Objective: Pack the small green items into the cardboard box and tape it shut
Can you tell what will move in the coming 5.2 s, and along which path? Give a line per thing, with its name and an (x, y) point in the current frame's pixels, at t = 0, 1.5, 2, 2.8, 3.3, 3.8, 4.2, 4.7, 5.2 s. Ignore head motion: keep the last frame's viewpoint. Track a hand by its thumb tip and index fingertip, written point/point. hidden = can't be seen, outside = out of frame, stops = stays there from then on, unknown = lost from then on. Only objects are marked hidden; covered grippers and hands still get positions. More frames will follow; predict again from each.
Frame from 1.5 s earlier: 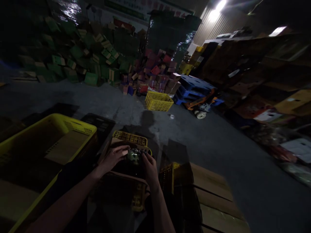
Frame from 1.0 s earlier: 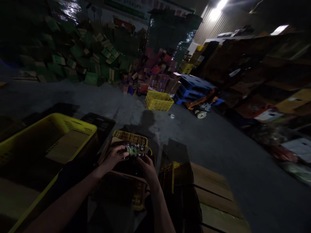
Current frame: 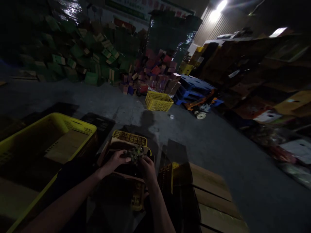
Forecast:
left hand: (131, 158)/(132, 154) (129, 153)/(127, 153) (129, 155)/(129, 151) (129, 154)/(131, 149) (128, 152)/(128, 151) (129, 153)/(130, 152) (128, 152)/(129, 151) (130, 156)/(130, 150) (130, 158)/(133, 150)
right hand: (139, 157)/(140, 159) (141, 154)/(141, 154) (140, 155)/(139, 153) (144, 152)/(142, 151) (140, 156)/(142, 151) (139, 155)/(140, 152) (140, 155)/(140, 153) (141, 155)/(141, 154) (137, 157)/(138, 152)

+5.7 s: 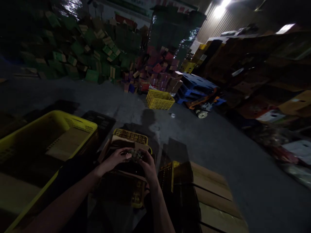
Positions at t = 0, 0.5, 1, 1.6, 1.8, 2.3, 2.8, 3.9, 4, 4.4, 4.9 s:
left hand: (131, 153)/(132, 149) (129, 152)/(131, 149) (129, 146)/(131, 147) (130, 149)/(130, 149) (129, 148)/(129, 150) (122, 142)/(131, 149) (130, 151)/(131, 150) (132, 154)/(135, 152) (132, 154)/(135, 151) (132, 156)/(135, 152) (129, 149)/(131, 148)
right hand: (136, 157)/(139, 150) (143, 153)/(141, 153) unknown

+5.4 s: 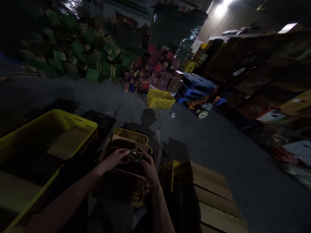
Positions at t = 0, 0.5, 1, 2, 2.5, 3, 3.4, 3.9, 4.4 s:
left hand: (128, 149)/(132, 151) (130, 154)/(130, 141) (130, 152)/(131, 150) (131, 151)/(133, 151) (132, 154)/(133, 150) (132, 155)/(134, 151) (129, 151)/(132, 148) (131, 155)/(132, 149) (131, 158)/(134, 150)
right hand: (138, 156)/(138, 153) (141, 153)/(140, 151) (142, 153)/(141, 152) (143, 153)/(143, 152) (143, 152)/(142, 151) (143, 153)/(141, 153) (145, 152)/(142, 152) (141, 153)/(138, 155) (139, 156)/(138, 153)

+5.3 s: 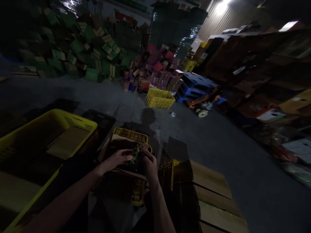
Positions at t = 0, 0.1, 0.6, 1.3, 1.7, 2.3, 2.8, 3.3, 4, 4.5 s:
left hand: (132, 156)/(134, 151) (133, 157)/(134, 152) (132, 160)/(134, 151) (131, 160)/(135, 151) (130, 157)/(132, 149) (130, 151)/(130, 146) (130, 148)/(130, 146) (127, 145)/(130, 147) (130, 153)/(131, 141) (130, 151)/(131, 148)

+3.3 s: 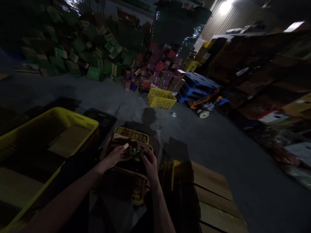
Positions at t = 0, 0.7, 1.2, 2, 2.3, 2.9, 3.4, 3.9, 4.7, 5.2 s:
left hand: (128, 145)/(131, 147) (131, 153)/(132, 141) (132, 151)/(132, 147) (133, 150)/(133, 148) (131, 147)/(132, 148) (130, 147)/(130, 147) (132, 153)/(133, 141) (132, 150)/(134, 147) (130, 149)/(131, 147) (131, 153)/(130, 140)

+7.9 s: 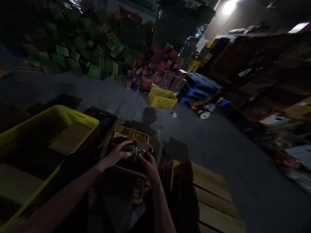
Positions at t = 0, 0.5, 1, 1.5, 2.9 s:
left hand: (131, 153)/(134, 142) (132, 153)/(134, 147) (132, 153)/(133, 149) (132, 154)/(134, 148) (133, 155)/(135, 145)

